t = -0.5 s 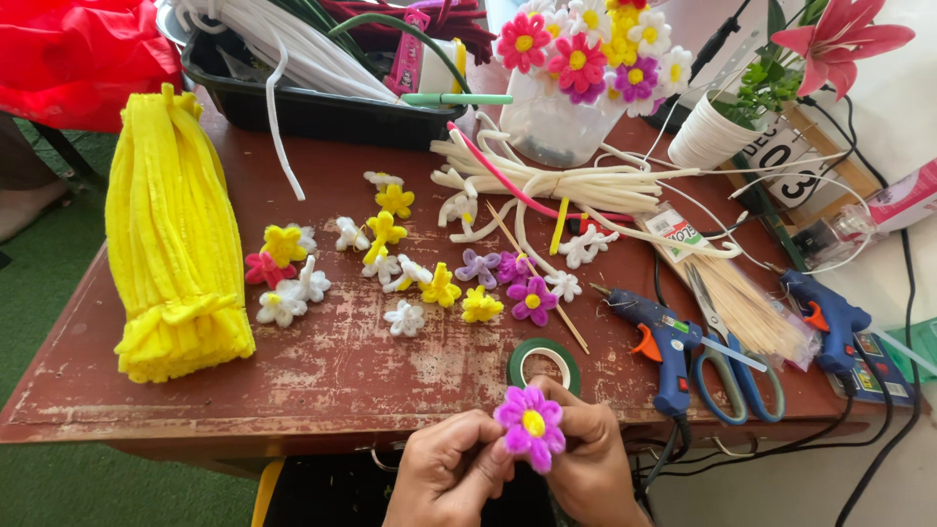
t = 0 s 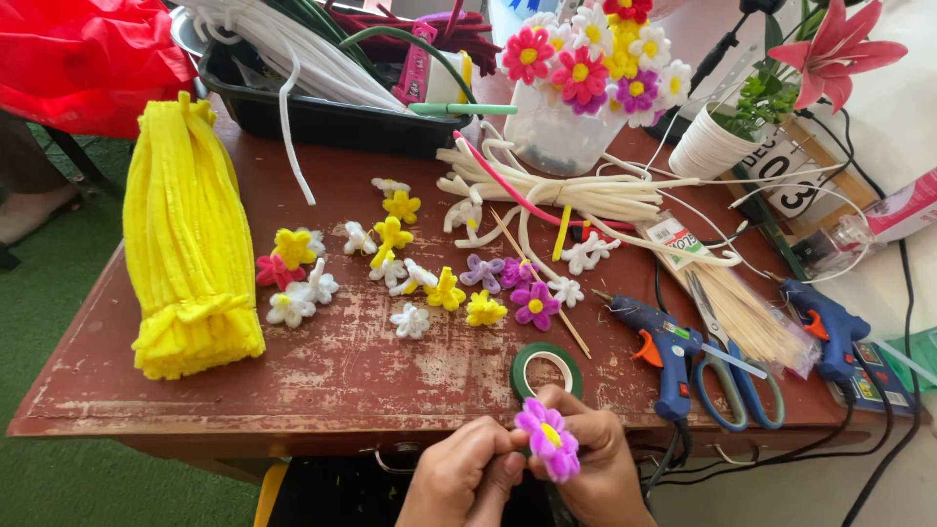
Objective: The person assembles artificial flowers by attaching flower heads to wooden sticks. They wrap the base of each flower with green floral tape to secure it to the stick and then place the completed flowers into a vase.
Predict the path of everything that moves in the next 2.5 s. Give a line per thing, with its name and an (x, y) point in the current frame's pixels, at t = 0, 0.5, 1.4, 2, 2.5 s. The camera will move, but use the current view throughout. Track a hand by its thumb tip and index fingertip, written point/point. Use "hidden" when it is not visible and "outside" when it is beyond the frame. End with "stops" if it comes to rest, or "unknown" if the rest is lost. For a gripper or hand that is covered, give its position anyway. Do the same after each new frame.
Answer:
purple pipe-cleaner flower on a stick: (548, 438) (556, 436) (574, 426) (584, 436) (598, 414)
left hand: (522, 449)/(517, 467) (523, 449)/(527, 458) (537, 457)/(529, 464) (541, 456)/(537, 459) (553, 446)/(539, 449)
right hand: (527, 457)/(518, 446) (523, 461)/(533, 458) (538, 459)/(544, 452) (551, 465)/(546, 453) (551, 439)/(553, 433)

